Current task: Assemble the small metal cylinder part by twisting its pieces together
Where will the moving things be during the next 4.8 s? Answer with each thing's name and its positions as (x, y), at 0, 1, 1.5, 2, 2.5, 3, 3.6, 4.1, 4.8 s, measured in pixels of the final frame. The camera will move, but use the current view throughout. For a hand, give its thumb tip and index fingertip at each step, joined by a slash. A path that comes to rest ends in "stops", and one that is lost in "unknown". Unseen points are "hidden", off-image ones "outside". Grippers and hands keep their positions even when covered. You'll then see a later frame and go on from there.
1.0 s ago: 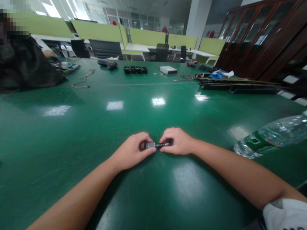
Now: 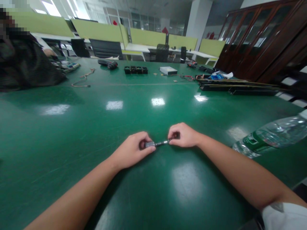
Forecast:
small dark metal sleeve: (172, 139) (163, 143) (163, 143) (163, 143) (164, 144) (164, 144) (165, 143) (165, 143) (171, 137)
right hand: (170, 143)/(170, 142) (161, 148)/(157, 146) (160, 148)/(156, 146) (160, 149)/(157, 146) (159, 150)/(157, 146) (160, 149)/(159, 147) (161, 148)/(161, 146) (162, 148)/(162, 146) (170, 142)/(169, 141)

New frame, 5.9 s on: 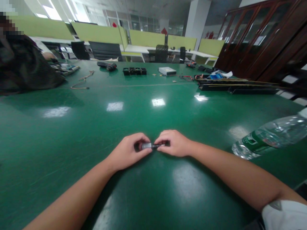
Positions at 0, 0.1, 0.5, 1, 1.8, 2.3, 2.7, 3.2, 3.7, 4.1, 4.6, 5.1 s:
small dark metal sleeve: (161, 144) (162, 145) (161, 145) (162, 144) (162, 144) (162, 144) (162, 144) (163, 144) (163, 144) (164, 143) (171, 135) (168, 140)
right hand: (159, 150)/(155, 146) (158, 150)/(155, 147) (159, 150)/(155, 147) (159, 149)/(157, 146) (158, 149)/(155, 147) (159, 149)/(155, 147) (160, 149)/(156, 147) (160, 150)/(157, 147) (159, 149)/(157, 147) (161, 148)/(160, 146) (169, 141)/(168, 139) (165, 145)/(163, 144)

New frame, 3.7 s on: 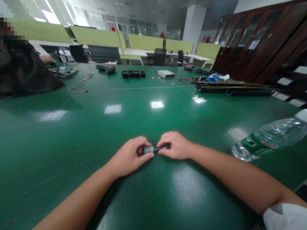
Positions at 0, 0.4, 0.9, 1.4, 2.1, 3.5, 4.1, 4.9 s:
small dark metal sleeve: (163, 147) (165, 146) (171, 138) (168, 143) (162, 148) (162, 148) (163, 147) (171, 141)
right hand: (159, 153)/(157, 150) (161, 151)/(160, 150) (169, 144)/(168, 142) (165, 148)/(163, 147) (158, 153)/(155, 150) (159, 154)/(156, 151) (159, 153)/(158, 151) (169, 146)/(169, 145)

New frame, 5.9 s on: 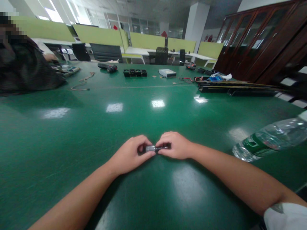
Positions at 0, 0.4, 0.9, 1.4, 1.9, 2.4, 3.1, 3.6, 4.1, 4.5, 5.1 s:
small dark metal sleeve: (163, 147) (163, 147) (163, 147) (164, 147) (165, 146) (172, 140) (163, 147) stops
right hand: (159, 153)/(156, 150) (158, 153)/(156, 150) (160, 153)/(159, 150) (160, 153)/(160, 150) (161, 152)/(162, 150) (170, 144)/(170, 144) (159, 153)/(155, 150) stops

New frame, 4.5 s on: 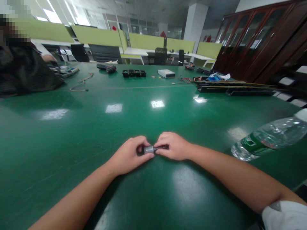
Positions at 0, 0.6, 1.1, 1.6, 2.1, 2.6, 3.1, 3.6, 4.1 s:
small dark metal sleeve: (161, 148) (162, 148) (162, 147) (163, 147) (169, 144) (169, 143) (162, 145) stops
right hand: (156, 153)/(154, 150) (156, 153)/(155, 150) (157, 152)/(157, 150) (159, 152)/(160, 150) (166, 149)/(167, 147) (166, 149)/(167, 147) (159, 150)/(155, 148) stops

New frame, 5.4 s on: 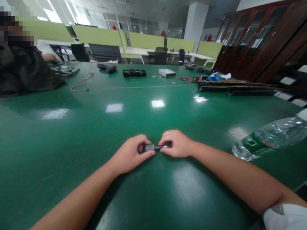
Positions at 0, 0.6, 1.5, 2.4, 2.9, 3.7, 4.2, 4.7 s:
small dark metal sleeve: (165, 146) (171, 141) (163, 146) (163, 147) (163, 146) (164, 146) stops
right hand: (161, 151)/(160, 149) (169, 147)/(168, 146) (160, 151)/(156, 148) (158, 152)/(156, 149) (159, 151)/(157, 149) (161, 151)/(159, 149) (162, 151)/(160, 149) (163, 150)/(163, 149)

